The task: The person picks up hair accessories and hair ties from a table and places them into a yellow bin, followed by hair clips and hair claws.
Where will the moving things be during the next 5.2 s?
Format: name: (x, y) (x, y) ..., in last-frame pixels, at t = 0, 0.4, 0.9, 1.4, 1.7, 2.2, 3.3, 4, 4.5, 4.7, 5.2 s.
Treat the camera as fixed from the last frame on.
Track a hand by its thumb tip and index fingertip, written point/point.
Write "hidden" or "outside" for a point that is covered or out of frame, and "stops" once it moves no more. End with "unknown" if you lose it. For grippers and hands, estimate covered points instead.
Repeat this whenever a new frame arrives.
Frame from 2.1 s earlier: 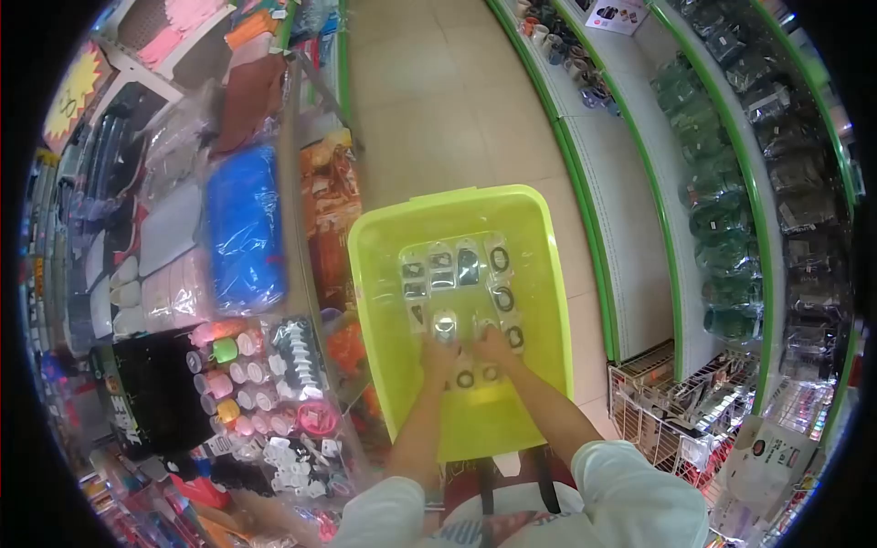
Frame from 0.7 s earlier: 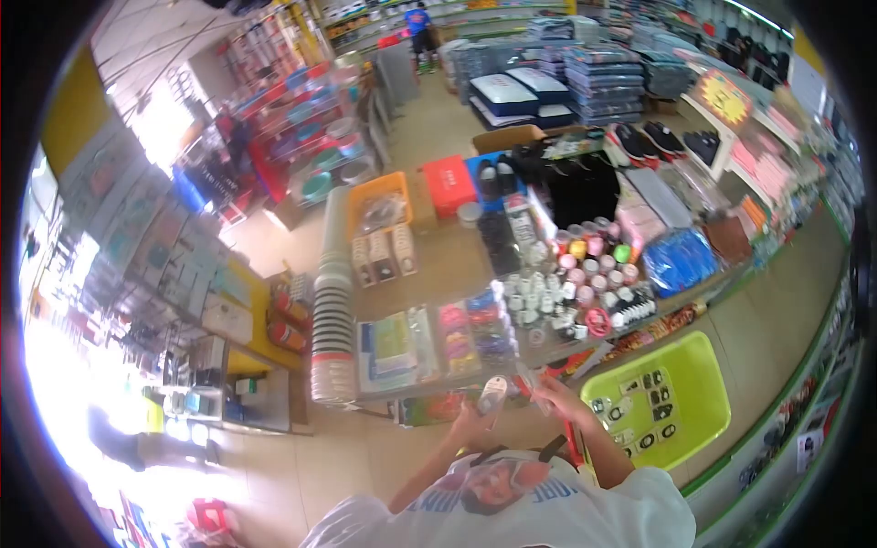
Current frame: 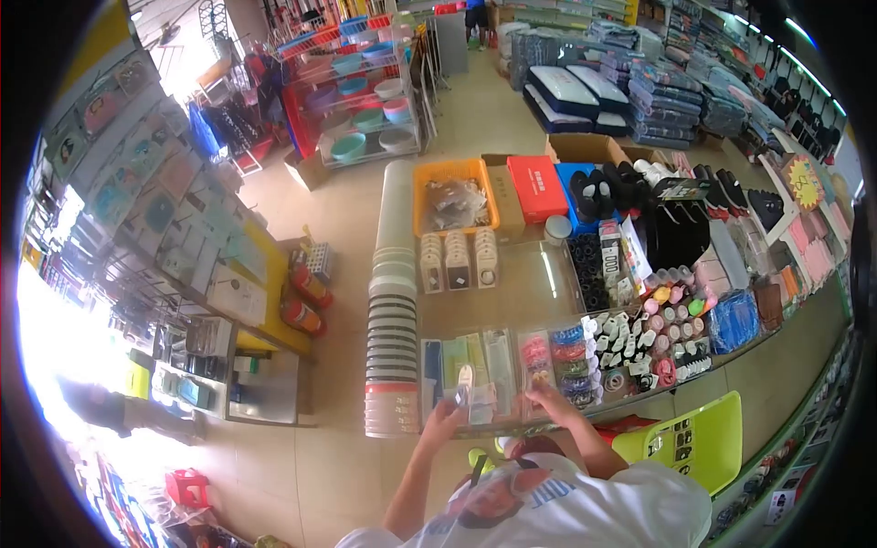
carded hair accessory in shiny wrap: (458, 399) (433, 312) (431, 285) stops
carded pale pink hair accessory: (528, 390) (483, 294) (457, 280) stops
carded dark hair tie: hidden hidden hidden hidden hidden hidden (687, 460) (666, 449) (675, 450) (690, 459) (643, 447)
carded light hair tie: hidden hidden hidden hidden hidden hidden (671, 482) (655, 471) (675, 474) (679, 487) (680, 440)
left hand: (462, 409)/(458, 403) (454, 319)/(434, 316) (447, 289)/(427, 286) (446, 288)/(426, 282) (462, 345)/(458, 340) (491, 423)/(492, 415) (670, 458)/(670, 449) (655, 453)/(655, 437) (664, 462)/(667, 442) (683, 470)/(688, 449) (638, 460)/(631, 431)
right hand: (528, 392)/(524, 392) (479, 301)/(488, 295) (456, 283)/(473, 273) (465, 292)/(478, 280) (516, 357)/(519, 352) (561, 464)/(566, 458) (656, 494)/(654, 495) (651, 468)/(652, 480) (674, 475)/(670, 484) (682, 487)/(680, 489) (688, 446)/(687, 443)

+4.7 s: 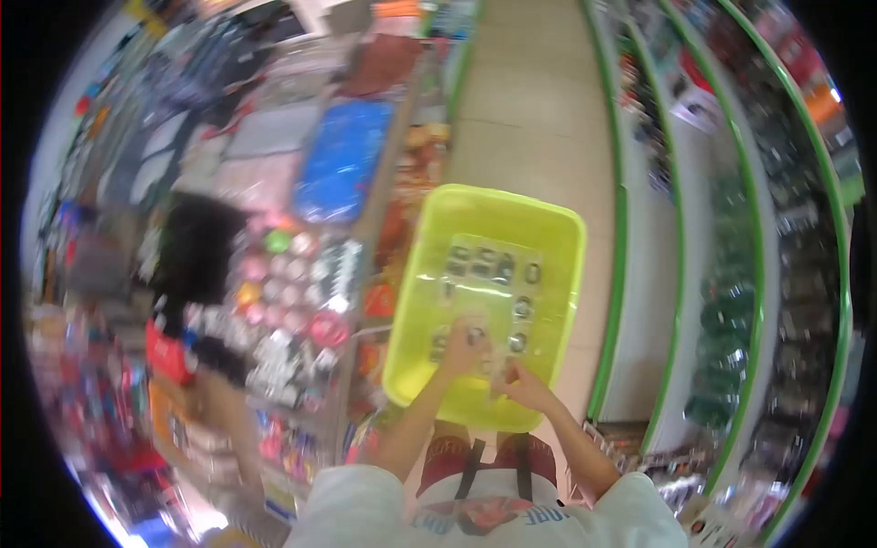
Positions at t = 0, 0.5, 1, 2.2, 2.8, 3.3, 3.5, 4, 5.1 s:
carded dark hair tie: (474, 333) (342, 479) (310, 543) (293, 540) (214, 456) (198, 401) stops
carded light hair tie: (499, 375) (383, 404) (282, 486) (225, 446) stops
left hand: (488, 343)/(465, 316) (363, 482)/(327, 469) (322, 547)/(301, 541) (296, 540)/(289, 544) (217, 459)/(206, 460) (198, 397)/(193, 410) (198, 397)/(194, 412) (242, 452)/(232, 447) (371, 449)/(370, 443)
right hand: (493, 386)/(505, 372) (381, 422)/(383, 412) (276, 510)/(282, 500) (222, 470)/(222, 456) (285, 464)/(290, 460) (280, 436)/(285, 426) (273, 430)/(277, 419) (271, 437)/(277, 426) (480, 435)/(491, 424)

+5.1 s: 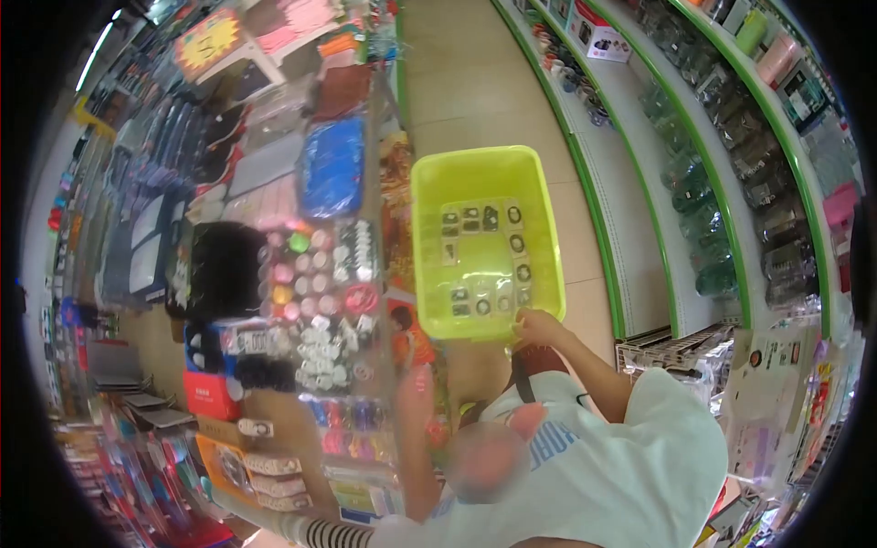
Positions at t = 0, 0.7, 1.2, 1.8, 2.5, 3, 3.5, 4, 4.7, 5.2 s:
carded black hair accessories: (460, 300) (461, 290) (456, 271) (389, 430) (345, 514) (265, 438) (259, 426) (251, 429) (249, 411) (243, 410)
carded black hair tie: (523, 296) (520, 257) (495, 269) (440, 343) (257, 430) (239, 416) (230, 415) (215, 419) (215, 419) hidden
left hand: (427, 376)/(424, 372) (472, 290)/(450, 283) (467, 267)/(445, 266) (405, 435)/(367, 426) (349, 509)/(333, 520) (262, 435)/(264, 436) (256, 424)/(260, 427) (256, 419)/(257, 435) (255, 428)/(260, 433) (259, 426)/(261, 430)
right hand: (515, 328)/(521, 320) (514, 267)/(531, 265) (495, 281)/(512, 276) (443, 344)/(449, 329) (272, 433)/(267, 415) (254, 419)/(247, 400) (250, 416)/(241, 399) (249, 424)/(239, 413) (254, 408)/(243, 401) (250, 417)/(235, 397)

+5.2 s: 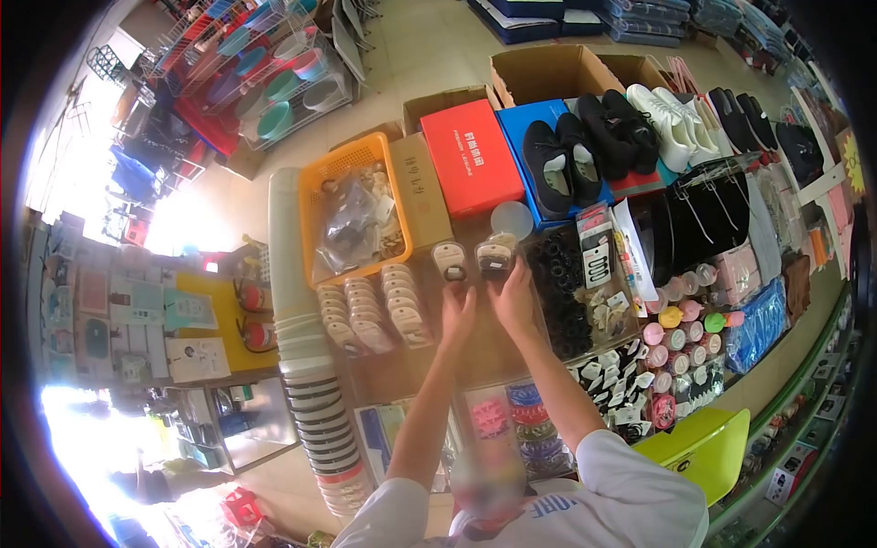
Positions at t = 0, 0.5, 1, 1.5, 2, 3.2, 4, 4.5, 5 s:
carded brown hair tie: hidden hidden hidden hidden hidden (649, 497) (634, 465) (666, 473) (650, 517)
carded beige hair accessory: hidden hidden hidden hidden hidden (649, 515) (628, 487) (656, 493) (666, 501)
left hand: (472, 289)/(459, 283) (473, 292)/(461, 283) (472, 295)/(458, 284) (466, 296)/(444, 285) (491, 357)/(484, 345) (645, 514)/(647, 509) (622, 473)/(629, 456) (659, 480)/(657, 463) (642, 526)/(637, 510)
right hand: (491, 282)/(520, 254) (496, 274)/(516, 252) (482, 276)/(520, 248) (484, 277)/(518, 254) (509, 392)/(524, 363) (639, 513)/(637, 512) (627, 485)/(623, 494) (657, 491)/(648, 498) (668, 511)/(666, 510)

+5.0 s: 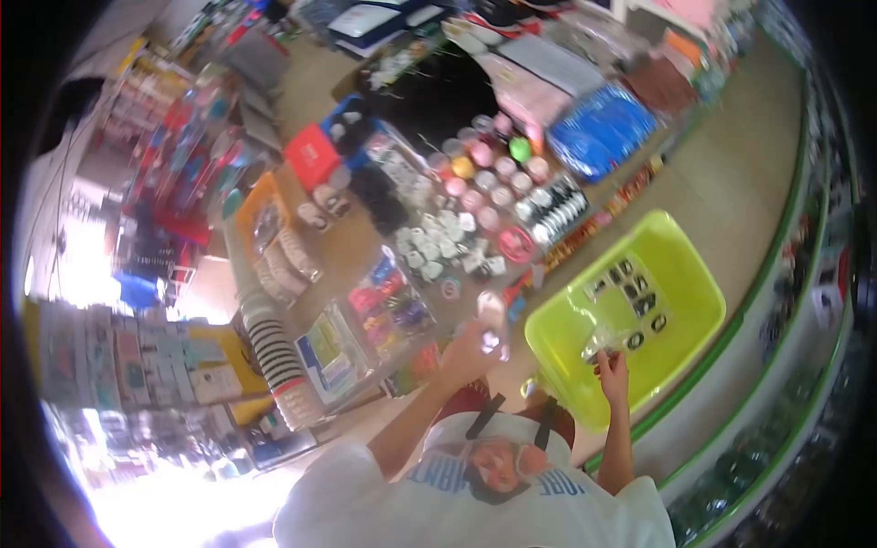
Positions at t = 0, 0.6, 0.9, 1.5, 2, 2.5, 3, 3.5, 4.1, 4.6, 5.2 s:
carded brown hair tie: (492, 326) (308, 244) (307, 222) (305, 217) (302, 215) hidden hidden hidden hidden hidden hidden
carded beige hair accessory: (600, 345) (414, 278) (402, 288) (334, 223) (315, 221) stops
left hand: (504, 348)/(485, 329) (323, 251)/(311, 253) (316, 217)/(308, 230) (320, 220)/(302, 227) (299, 233)/(293, 234) (309, 221)/(297, 223) (308, 228)/(295, 229) (428, 303)/(432, 301) (589, 326)/(591, 321) (600, 298)/(601, 279) (594, 308)/(583, 302)
right hand: (600, 352)/(606, 356) (399, 286)/(414, 282) (381, 307)/(397, 303) (323, 237)/(337, 223) (306, 232)/(318, 219) (312, 227)/(325, 219) (344, 301)/(347, 295) (468, 330)/(472, 324) (590, 341)/(604, 337) (600, 342)/(611, 342) (594, 341)/(612, 343)

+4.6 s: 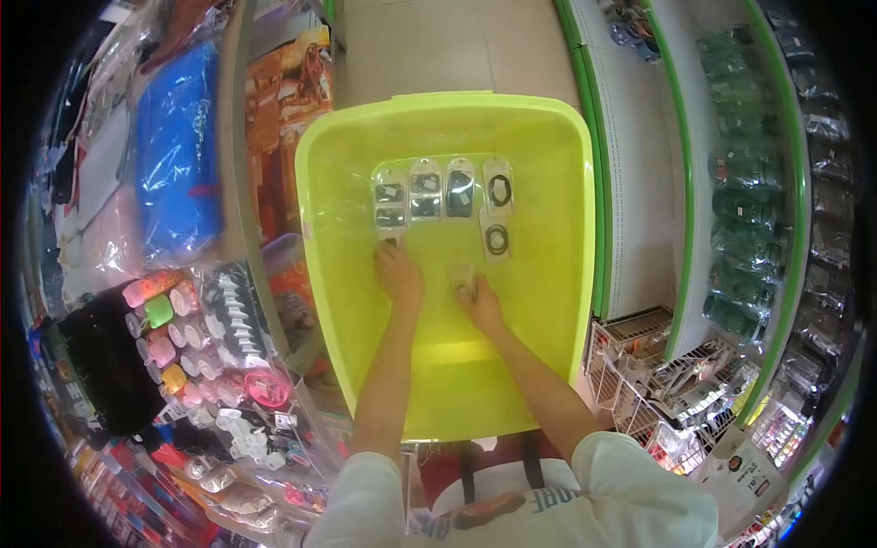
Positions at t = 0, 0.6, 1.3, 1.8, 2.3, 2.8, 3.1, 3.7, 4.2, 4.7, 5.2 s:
carded tan hair tie: (465, 281) (457, 286) (341, 398) (211, 498) (204, 467) stops
carded dark hair clip: (391, 247) (404, 267) (256, 481) (253, 530) (237, 518) (220, 494) (218, 489) (221, 482) stops
carded pair of black hair claws: (391, 203) (391, 203) (391, 203) (391, 203) (391, 203) (391, 203) (391, 203) (391, 203) (391, 203) (391, 212) (402, 345)
carded black ring hair tie: (496, 238) (496, 238) (496, 238) (496, 238) (496, 238) (496, 238) (496, 238) (496, 238) (496, 238) (496, 232) (488, 279)
left hand: (406, 257)/(381, 243) (412, 275)/(396, 288) (288, 505)/(267, 483) (266, 535)/(265, 531) (248, 522)/(249, 522) (221, 491)/(230, 497) (217, 484)/(231, 491) (283, 500)/(277, 495) (426, 268)/(407, 244) (409, 232)/(380, 213) (418, 386)/(385, 347)
right hand: (460, 301)/(473, 278) (454, 304)/(475, 281) (351, 419)/(347, 394) (223, 511)/(203, 497) (214, 480)/(193, 471) (256, 527)/(245, 523) (287, 523)/(276, 517) (363, 456)/(357, 447) (485, 250)/(512, 234) (490, 244)/(513, 232) (477, 301)/(496, 288)

